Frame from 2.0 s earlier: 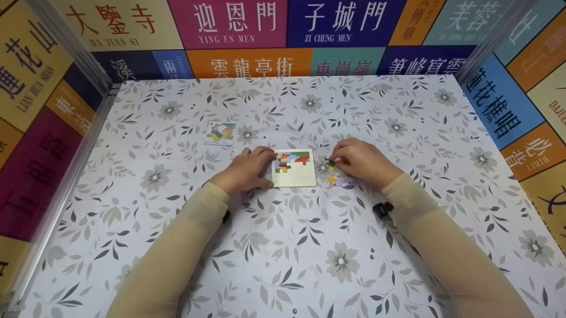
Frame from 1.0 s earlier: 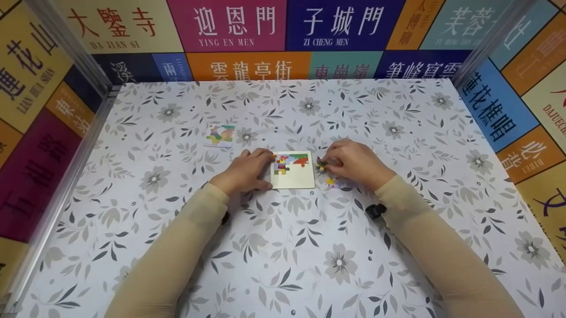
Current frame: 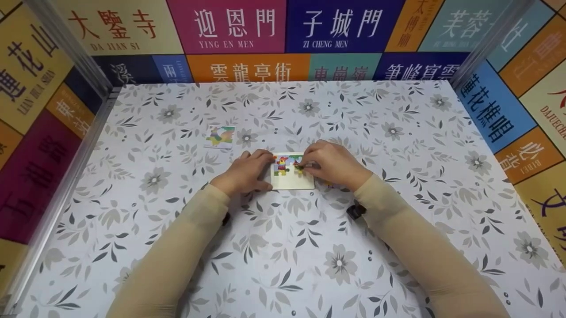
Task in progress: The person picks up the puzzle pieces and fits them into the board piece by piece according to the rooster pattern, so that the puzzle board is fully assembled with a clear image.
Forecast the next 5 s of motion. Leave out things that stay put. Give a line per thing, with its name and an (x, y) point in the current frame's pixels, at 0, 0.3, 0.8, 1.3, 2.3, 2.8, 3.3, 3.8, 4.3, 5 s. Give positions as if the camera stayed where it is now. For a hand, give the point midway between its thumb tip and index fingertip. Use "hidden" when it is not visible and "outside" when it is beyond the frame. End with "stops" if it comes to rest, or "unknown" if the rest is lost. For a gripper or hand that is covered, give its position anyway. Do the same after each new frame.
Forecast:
orange-red puzzle piece: hidden hidden hidden hidden hidden hidden (342, 164) (343, 164) (342, 164) (323, 166)
right hand: (308, 164) (304, 166) (300, 167) (299, 168) (314, 161) (333, 157) (347, 161) (349, 162) (349, 162) (331, 164)

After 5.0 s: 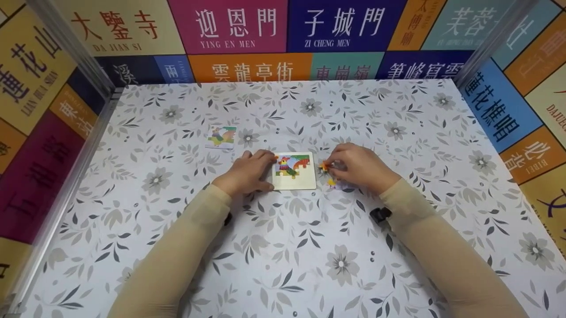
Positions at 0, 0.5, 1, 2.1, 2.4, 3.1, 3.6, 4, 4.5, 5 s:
orange-red puzzle piece: (325, 166) (315, 168) (303, 169) stops
right hand: (332, 164) (323, 166) (313, 169) (309, 170) (308, 169) (334, 167) (353, 165) (364, 168) (367, 173) (366, 179)

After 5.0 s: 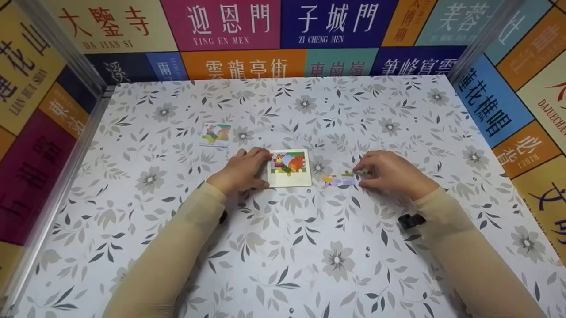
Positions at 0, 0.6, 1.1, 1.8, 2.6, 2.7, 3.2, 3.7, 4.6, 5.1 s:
pink and lilac puzzle piece: (361, 174) (362, 178) (364, 181) (352, 178) (316, 178) (312, 178) (294, 177) (278, 178) stops
right hand: (361, 175) (365, 177) (368, 176) (354, 172) (320, 174) (316, 175) (299, 175) (284, 174) stops

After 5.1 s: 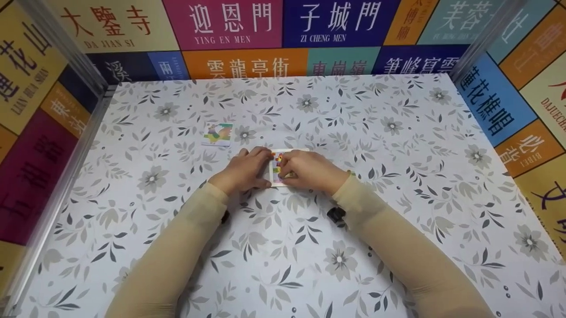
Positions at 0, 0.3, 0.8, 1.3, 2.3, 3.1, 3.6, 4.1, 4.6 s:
yellow and lilac puzzle piece: hidden hidden hidden hidden (333, 179) (322, 175) (308, 174) (294, 176) (289, 176)
right hand: (288, 177) (288, 177) (288, 177) (307, 173) (340, 177) (333, 174) (319, 173) (306, 176) (301, 175)

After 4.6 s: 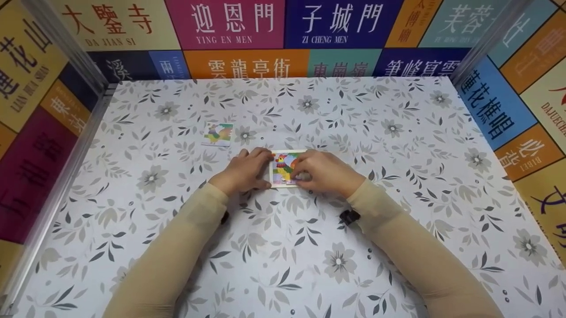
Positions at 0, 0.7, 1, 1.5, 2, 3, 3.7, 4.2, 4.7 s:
lilac and green puzzle piece: hidden hidden hidden hidden hidden (351, 181) (351, 180) (344, 178) (333, 177)
right hand: (301, 176) (300, 178) (306, 175) (324, 174) (335, 174) (355, 177) (355, 178) (348, 175) (339, 174)

